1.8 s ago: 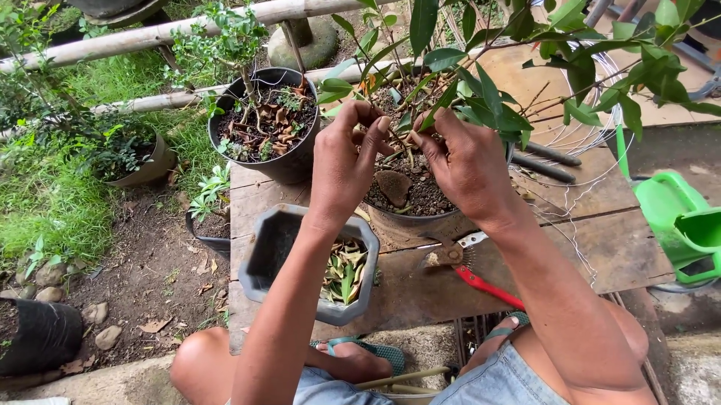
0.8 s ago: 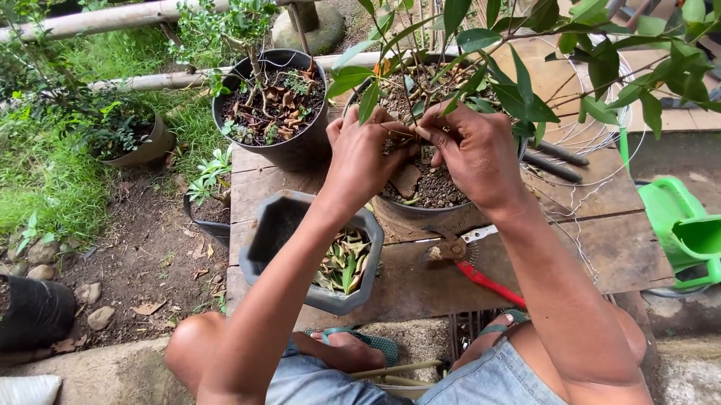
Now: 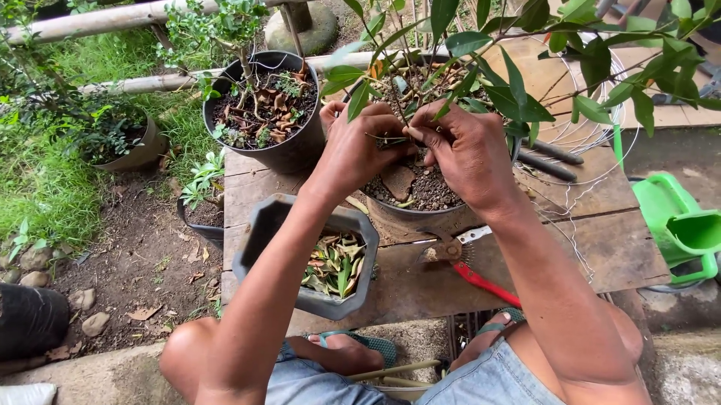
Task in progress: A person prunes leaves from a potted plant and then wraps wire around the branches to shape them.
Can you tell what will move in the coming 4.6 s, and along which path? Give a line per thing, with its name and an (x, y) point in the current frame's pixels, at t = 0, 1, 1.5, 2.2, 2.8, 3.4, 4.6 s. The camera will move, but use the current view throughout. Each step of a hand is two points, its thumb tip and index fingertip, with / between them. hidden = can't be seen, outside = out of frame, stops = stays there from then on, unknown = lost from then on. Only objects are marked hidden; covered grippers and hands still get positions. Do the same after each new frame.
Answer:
left hand: (413, 153)/(405, 145) (396, 157)/(405, 146) (410, 149)/(404, 137) (418, 151)/(404, 147) (400, 151)/(398, 142) (414, 146)/(397, 145) (396, 151)/(400, 132)

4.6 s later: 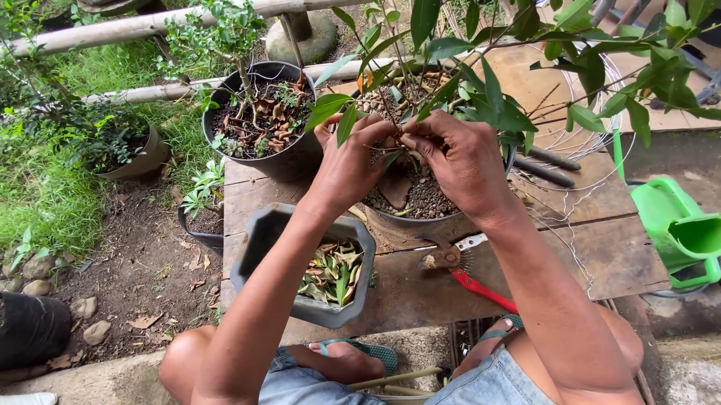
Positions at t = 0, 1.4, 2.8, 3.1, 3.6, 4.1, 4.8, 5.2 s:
short piece of thin silver wire: (398, 137) (405, 136) (406, 146) (403, 148) (406, 146) (407, 148) (414, 148) (412, 140)
left hand: (392, 158)/(395, 139) (397, 158)/(398, 149) (406, 149)/(399, 141) (402, 147)/(396, 141) (404, 149)/(402, 141) (402, 154)/(398, 143) stops
right hand: (405, 132)/(402, 130) (411, 129)/(407, 129) (421, 166)/(412, 161) (423, 170)/(413, 159) (420, 167)/(414, 154) (412, 162)/(413, 153) (423, 154)/(418, 143) (418, 134)/(407, 113)

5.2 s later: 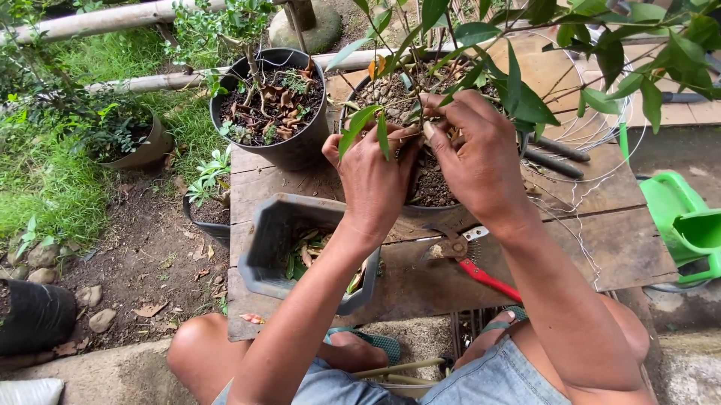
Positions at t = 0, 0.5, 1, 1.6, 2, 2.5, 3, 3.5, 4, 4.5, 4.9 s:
short piece of thin silver wire: (425, 127) (416, 116) (416, 113) (426, 117) (432, 110) (454, 112) (439, 117) (396, 142) (404, 131) (391, 123) (398, 112)
right hand: (432, 121)/(421, 99) (417, 109)/(409, 98) (416, 103)/(418, 96) (429, 105)/(431, 97) (425, 102)/(431, 91) (435, 113)/(443, 105) (438, 114)/(441, 114) (395, 142)/(394, 135) (429, 142)/(395, 135) (404, 131)/(384, 115) (405, 120)/(393, 102)

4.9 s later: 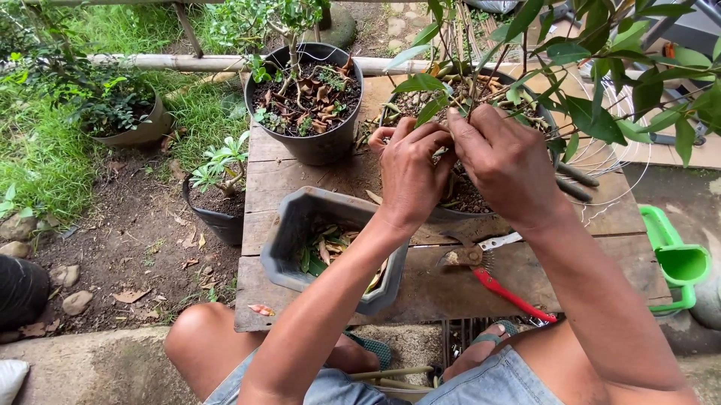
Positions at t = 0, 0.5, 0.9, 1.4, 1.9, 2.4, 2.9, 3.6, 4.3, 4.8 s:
short piece of thin silver wire: (452, 119) (464, 128) (460, 124) (458, 124) (454, 125) (454, 128) (466, 118) (456, 117) (459, 126) (469, 126)
left hand: (454, 146)/(456, 146) (465, 160)/(462, 135) (458, 130)/(454, 115) (448, 110)/(446, 111) (463, 100)/(461, 92) (391, 104)/(347, 66) (470, 138)/(467, 130) (457, 134)/(452, 136) (460, 136)/(457, 136) (464, 133)/(456, 132)
right hand: (460, 127)/(452, 108) (474, 127)/(499, 104) (466, 131)/(467, 122) (466, 138)/(467, 134) (470, 130)/(464, 128) (462, 138)/(456, 125) (487, 123)/(451, 114) (453, 115)/(473, 44) (470, 121)/(493, 74) (481, 127)/(520, 63)

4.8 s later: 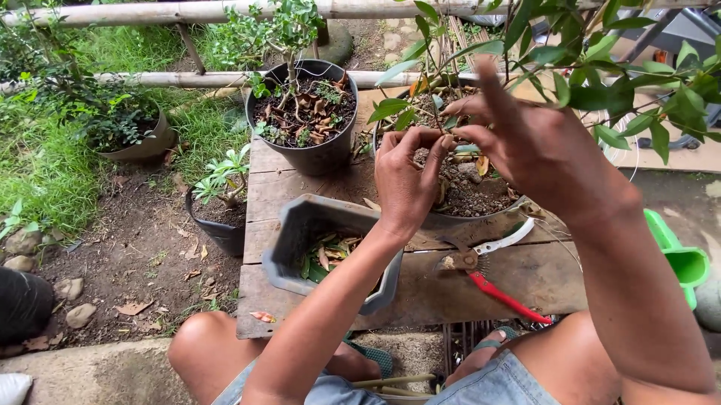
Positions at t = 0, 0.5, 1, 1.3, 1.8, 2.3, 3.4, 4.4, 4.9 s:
short piece of thin silver wire: (453, 133) (467, 124) (454, 122) (426, 132) (458, 112) (452, 129) (451, 134) (448, 125) (452, 122)
left hand: (450, 140)/(443, 139) (452, 138)/(453, 137) (452, 138)/(452, 143) (444, 146)/(444, 143) (455, 142)/(452, 135) (454, 138)/(450, 139) (445, 139)/(441, 123) (418, 109)/(419, 81) (441, 90)/(446, 83)
right hand: (465, 133)/(488, 76) (472, 126)/(473, 102) (460, 120)/(457, 111) (445, 130)/(417, 124) (462, 121)/(458, 99) (453, 128)/(452, 127) (454, 134)/(462, 132) (450, 143)/(452, 145) (449, 151)/(452, 142)

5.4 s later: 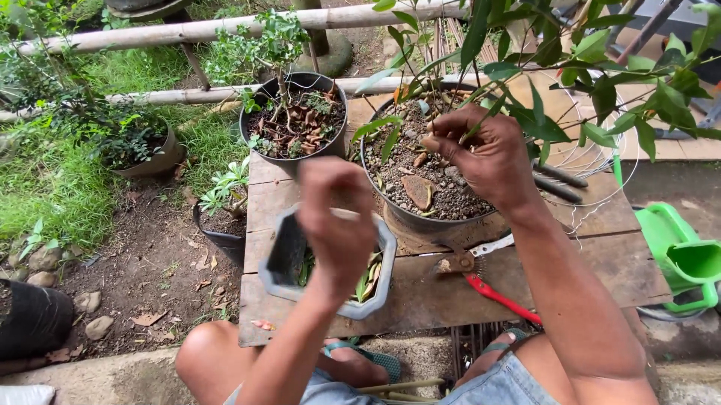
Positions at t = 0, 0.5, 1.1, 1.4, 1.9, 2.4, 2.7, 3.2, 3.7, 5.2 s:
short piece of thin silver wire: (429, 135) (428, 140) (437, 133) (439, 129) (433, 119) (423, 117) (427, 117) (440, 113) (430, 114) (450, 123)
left hand: (361, 171)/(362, 163) (410, 138)/(407, 128) (428, 140)/(432, 130) (431, 140)/(435, 130) (431, 139)/(436, 135) (438, 147)/(431, 145) (443, 155)/(431, 144) (439, 148)/(434, 142) (437, 144)/(430, 151) (445, 148)/(434, 130)
right hand: (428, 143)/(432, 138) (432, 143)/(434, 136) (442, 133)/(441, 124) (446, 123)/(439, 117) (445, 120)/(423, 117) (413, 118)/(407, 98) (412, 113)/(409, 98) (423, 97)/(427, 85) (423, 100)/(429, 87) (457, 121)/(459, 116)

